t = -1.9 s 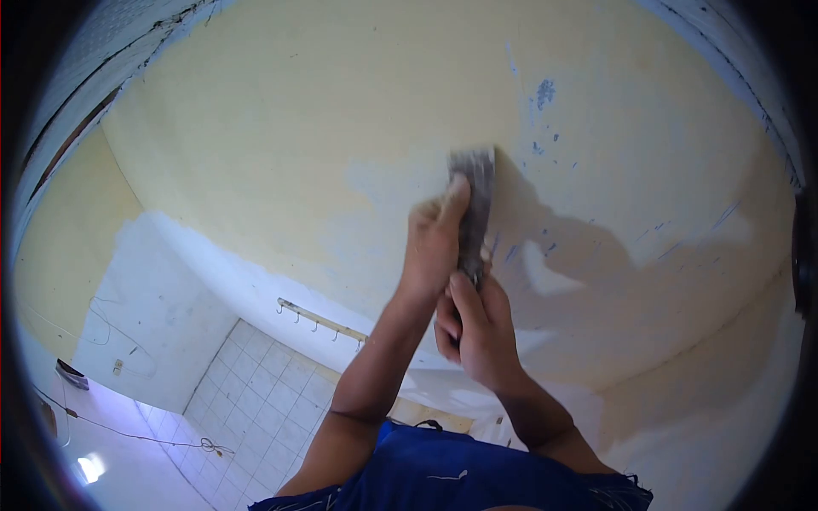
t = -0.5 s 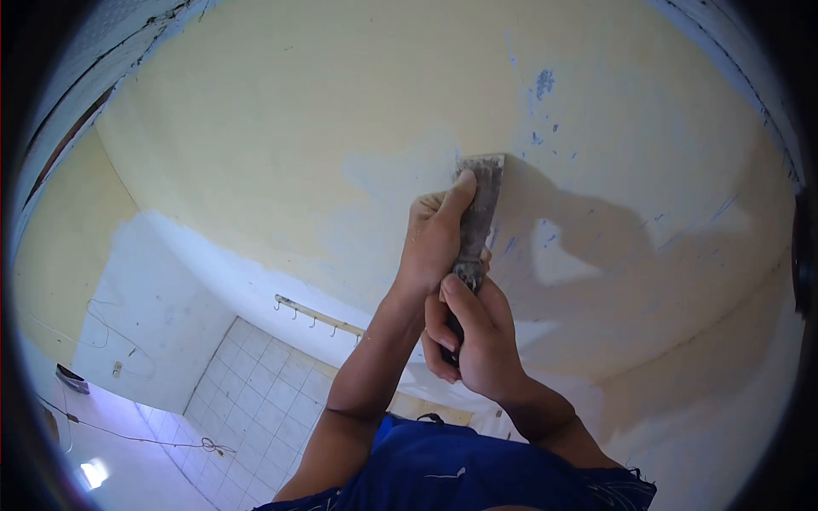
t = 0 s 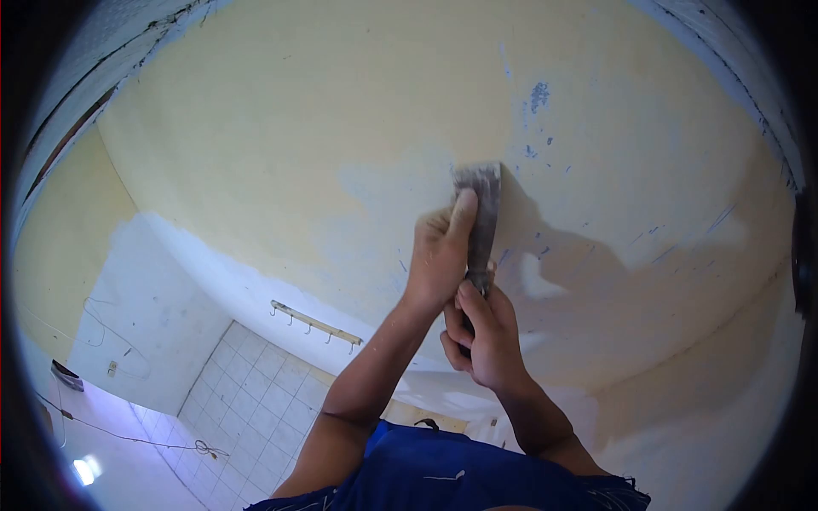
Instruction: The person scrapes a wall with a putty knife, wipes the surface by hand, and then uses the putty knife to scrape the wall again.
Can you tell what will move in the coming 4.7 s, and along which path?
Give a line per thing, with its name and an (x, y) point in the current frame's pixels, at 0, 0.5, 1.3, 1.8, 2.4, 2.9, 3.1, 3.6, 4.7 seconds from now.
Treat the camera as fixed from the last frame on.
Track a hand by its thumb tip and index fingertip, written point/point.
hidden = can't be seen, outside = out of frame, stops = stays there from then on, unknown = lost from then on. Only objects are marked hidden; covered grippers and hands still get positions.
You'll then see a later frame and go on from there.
metal putty knife with black handle: (479, 252) (471, 231) (471, 231) (471, 247) (478, 257) (476, 226) (479, 263) (478, 232) (476, 233)
left hand: (471, 193)/(483, 236) (461, 166)/(473, 213) (462, 162)/(472, 212) (464, 180)/(473, 225) (473, 186)/(482, 230) (464, 153)/(480, 202) (471, 200)/(477, 245) (472, 169)/(482, 215) (470, 164)/(479, 213)
right hand: (470, 277)/(461, 302) (457, 266)/(451, 293) (455, 262)/(450, 288) (455, 275)/(449, 300) (465, 281)/(455, 308) (460, 257)/(454, 286) (462, 288)/(452, 309) (461, 266)/(451, 289) (459, 262)/(453, 289)

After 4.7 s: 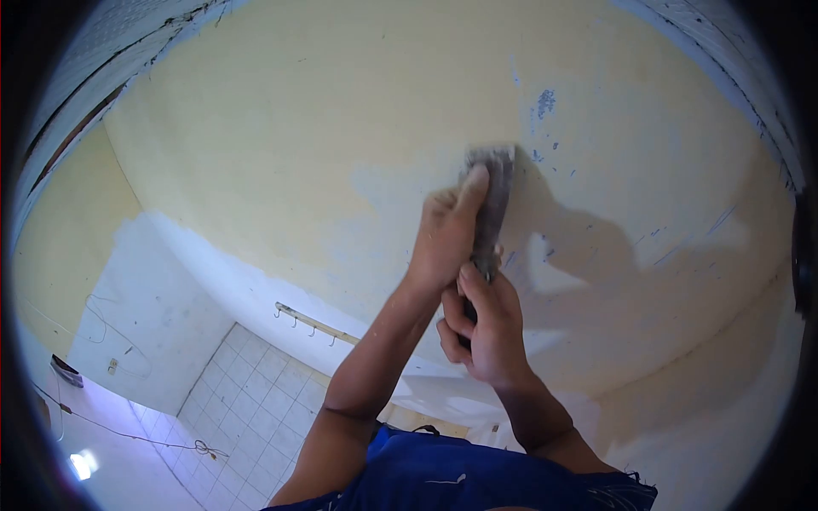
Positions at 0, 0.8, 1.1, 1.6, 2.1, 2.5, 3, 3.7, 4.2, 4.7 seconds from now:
metal putty knife with black handle: (487, 233) (494, 247) (494, 261) (498, 262) (500, 239) (478, 293) (450, 387) (441, 407) (443, 397) (453, 410)
left hand: (481, 167)/(490, 213) (488, 181)/(498, 231) (489, 190)/(496, 235) (490, 199)/(498, 244) (487, 170)/(504, 215) (463, 257)/(476, 272) (407, 383)/(402, 383) (387, 366)/(393, 376) (407, 376)/(410, 384) (438, 396)/(441, 398)
right hand: (471, 261)/(464, 288) (481, 274)/(473, 302) (482, 281)/(471, 309) (487, 287)/(481, 313) (489, 265)/(488, 294) (479, 316)/(463, 337) (451, 409)/(461, 407) (439, 429)/(450, 427) (446, 419)/(450, 418) (462, 428)/(464, 417)

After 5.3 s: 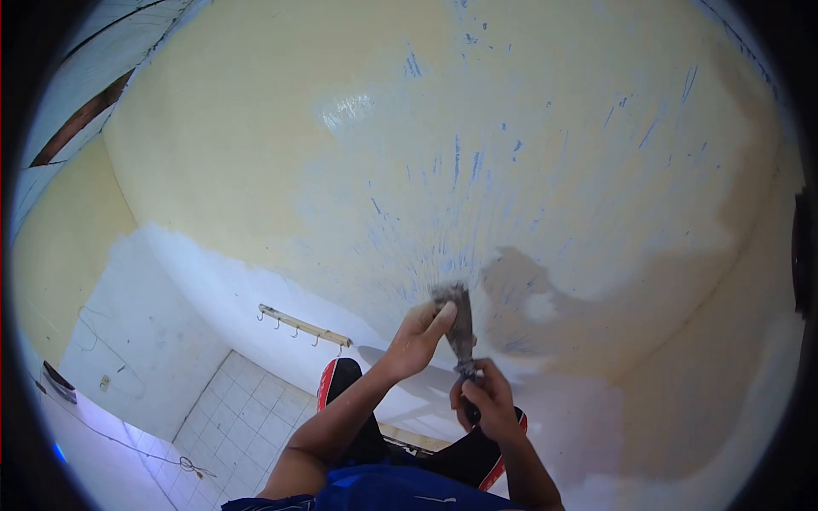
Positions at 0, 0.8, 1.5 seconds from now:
metal putty knife with black handle: (463, 347) (455, 147) (443, 135)
left hand: (452, 304)/(462, 325) (445, 93)/(463, 123) (438, 82)/(459, 108)
right hand: (465, 384)/(462, 372) (456, 168)/(439, 184) (441, 149)/(425, 168)

